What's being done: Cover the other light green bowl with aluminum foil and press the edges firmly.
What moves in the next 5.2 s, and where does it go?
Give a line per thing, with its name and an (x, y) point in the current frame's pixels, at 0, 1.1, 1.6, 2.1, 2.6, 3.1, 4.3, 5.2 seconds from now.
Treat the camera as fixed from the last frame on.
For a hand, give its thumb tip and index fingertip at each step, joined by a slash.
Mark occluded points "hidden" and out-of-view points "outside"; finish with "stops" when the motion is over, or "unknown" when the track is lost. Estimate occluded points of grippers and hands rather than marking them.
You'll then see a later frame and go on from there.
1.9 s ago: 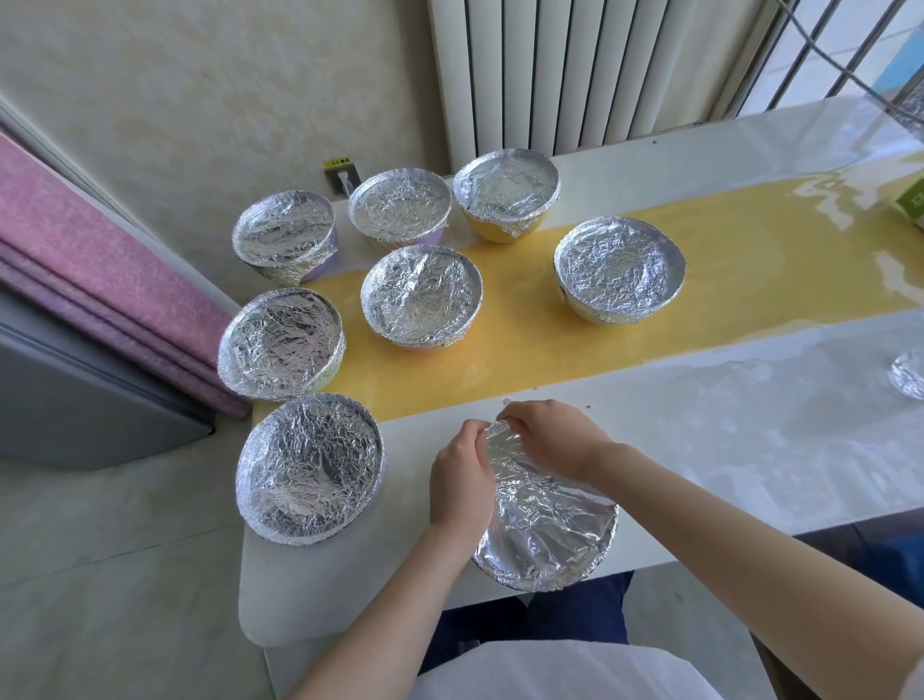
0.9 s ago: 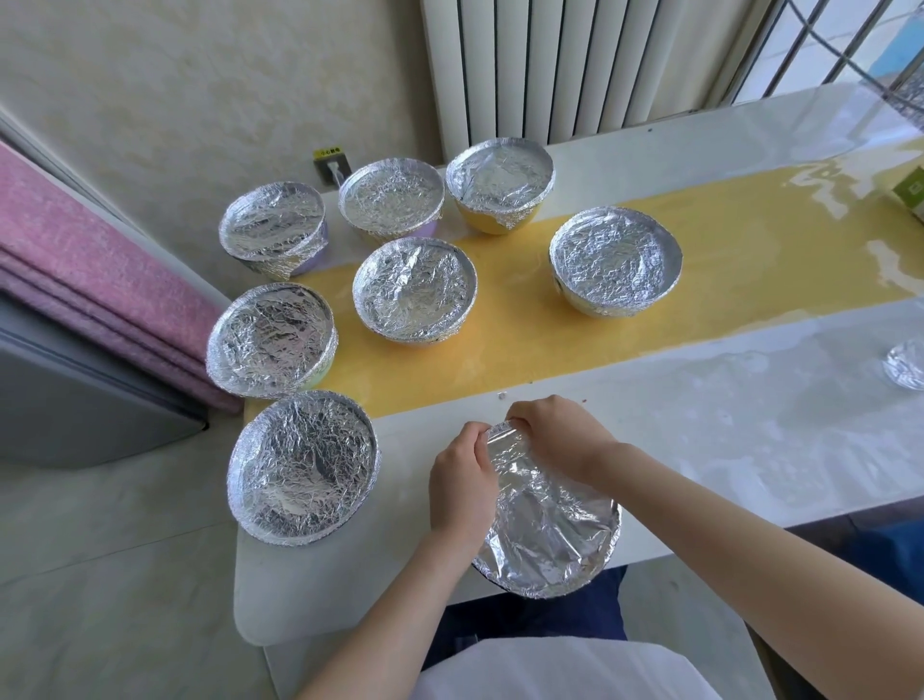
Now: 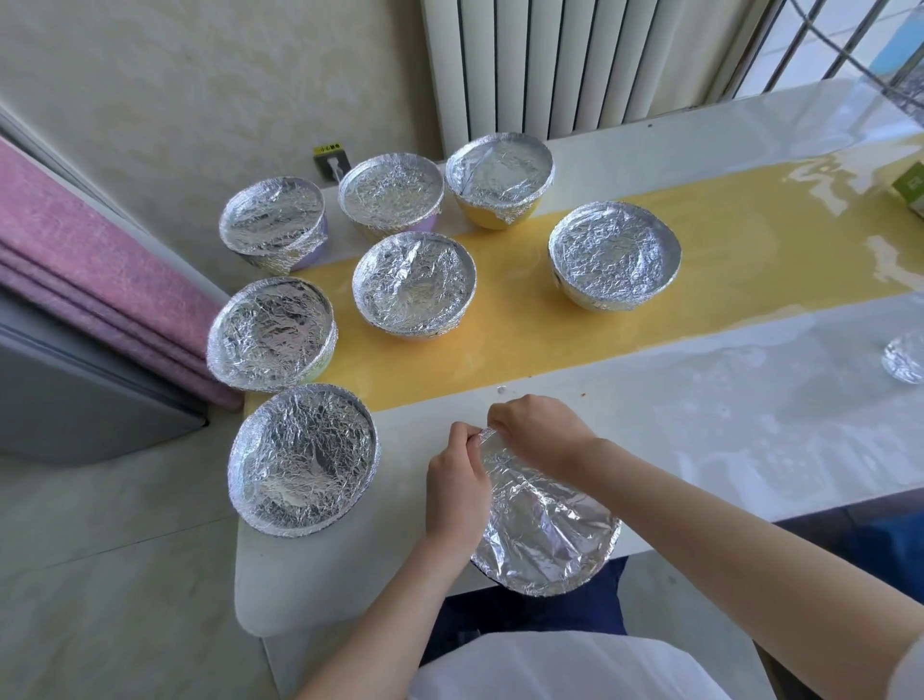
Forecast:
left hand: (468, 435)/(477, 439) (476, 425)/(491, 418) (478, 431)/(485, 422) (480, 436)/(488, 435) (477, 431)/(488, 418) (477, 428)/(490, 431) (465, 447)/(462, 414) (473, 439)/(482, 445)
right hand: (511, 419)/(494, 420) (537, 408)/(525, 411) (534, 415)/(505, 412) (527, 424)/(494, 419) (541, 408)/(523, 409) (530, 415)/(511, 419) (527, 412)/(513, 416) (523, 426)/(520, 441)

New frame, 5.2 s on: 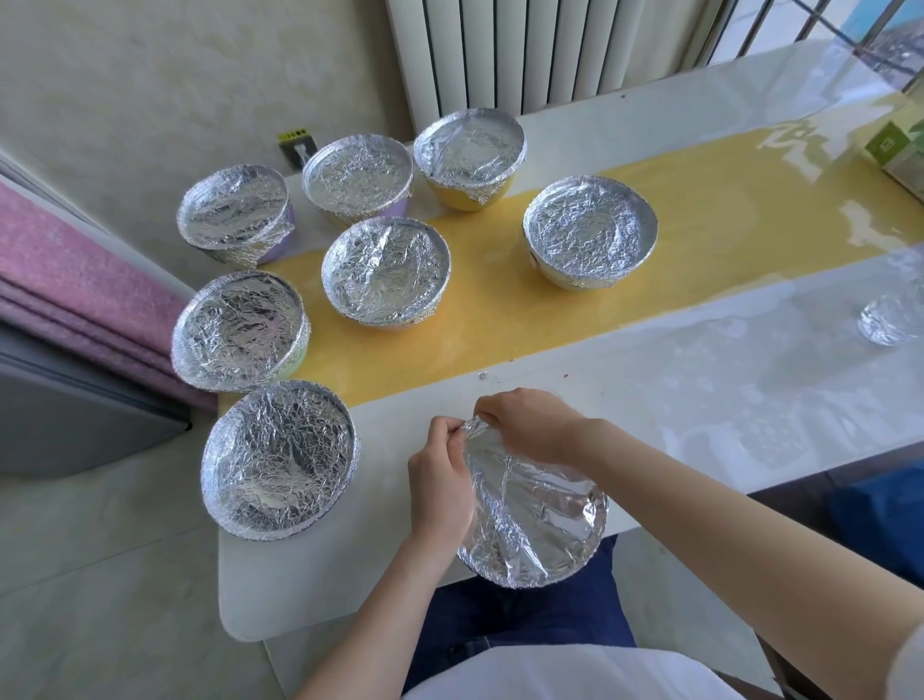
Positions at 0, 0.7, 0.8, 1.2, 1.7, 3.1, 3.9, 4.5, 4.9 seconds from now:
light green bowl covered with aluminum foil: (530, 502) (525, 486) (523, 484) (525, 487) (528, 490) (532, 483) stops
left hand: (454, 428)/(464, 433) (448, 426)/(464, 416) (445, 426)/(464, 430) (444, 429)/(462, 427) (444, 429)/(459, 421) (461, 408)/(462, 402) (445, 430)/(464, 425) (445, 435)/(464, 422) (468, 408)/(482, 405)
right hand: (505, 411)/(502, 427) (513, 390)/(498, 391) (514, 388)/(500, 392) (501, 388)/(484, 389) (501, 403)/(474, 403) (498, 396)/(487, 401) (493, 384)/(477, 383) (513, 381)/(505, 396) (507, 405)/(503, 391)

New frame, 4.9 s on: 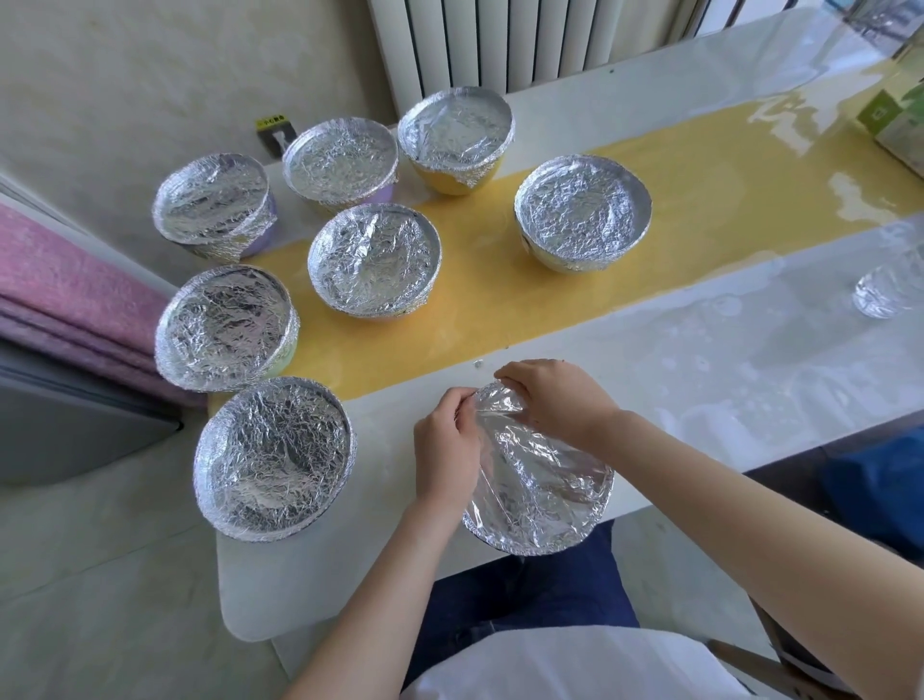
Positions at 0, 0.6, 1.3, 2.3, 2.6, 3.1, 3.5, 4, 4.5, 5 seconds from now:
light green bowl covered with aluminum foil: (534, 468) (530, 461) (531, 467) (534, 478) (519, 443) (493, 410) stops
left hand: (465, 399)/(479, 394) (449, 407)/(468, 403) (470, 389)/(479, 388) (469, 398)/(481, 390) (460, 377)/(471, 362) (471, 372)/(480, 362) (468, 370)/(483, 357) (470, 371)/(483, 361) (469, 370)/(481, 360) (464, 374)/(476, 365)
right hand: (504, 394)/(500, 380) (522, 368)/(506, 374) (507, 369)/(490, 373) (506, 381)/(496, 391) (503, 354)/(497, 347) (505, 360)/(491, 341) (538, 368)/(495, 342) (538, 367)/(486, 347) (521, 364)/(476, 332) (519, 359)/(492, 338)

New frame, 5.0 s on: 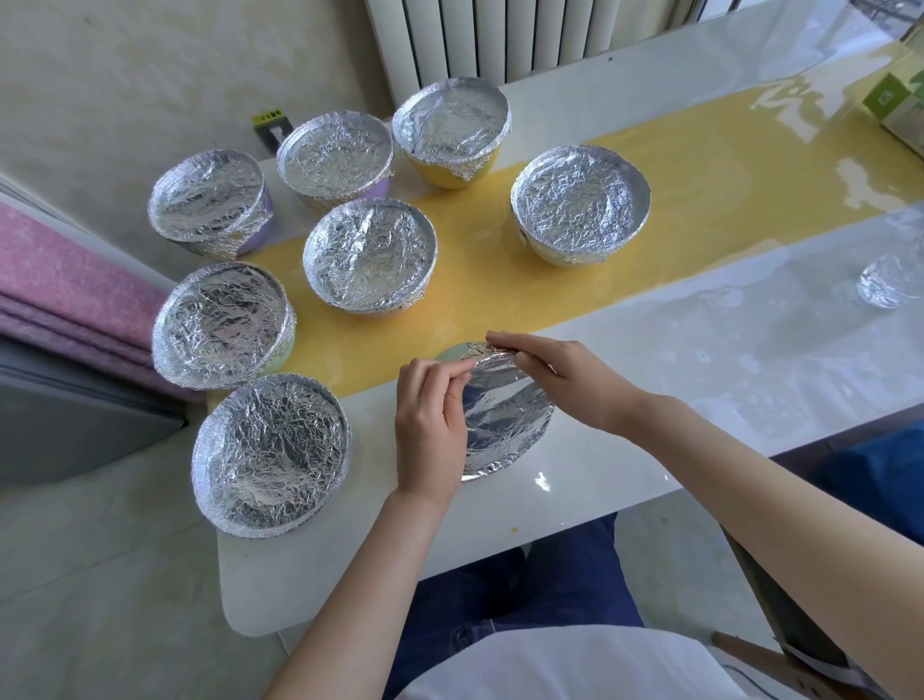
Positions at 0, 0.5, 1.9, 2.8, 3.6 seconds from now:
light green bowl covered with aluminum foil: (485, 411) (484, 414) (471, 415) (467, 408) (445, 394)
left hand: (458, 370)/(470, 360) (459, 370)/(463, 358) (442, 372)/(451, 343) (384, 376)/(406, 390) (374, 378)/(362, 364)
right hand: (514, 354)/(488, 333) (529, 353)/(502, 337) (502, 343)/(475, 331) (495, 323)/(485, 336) (474, 334)/(482, 318)

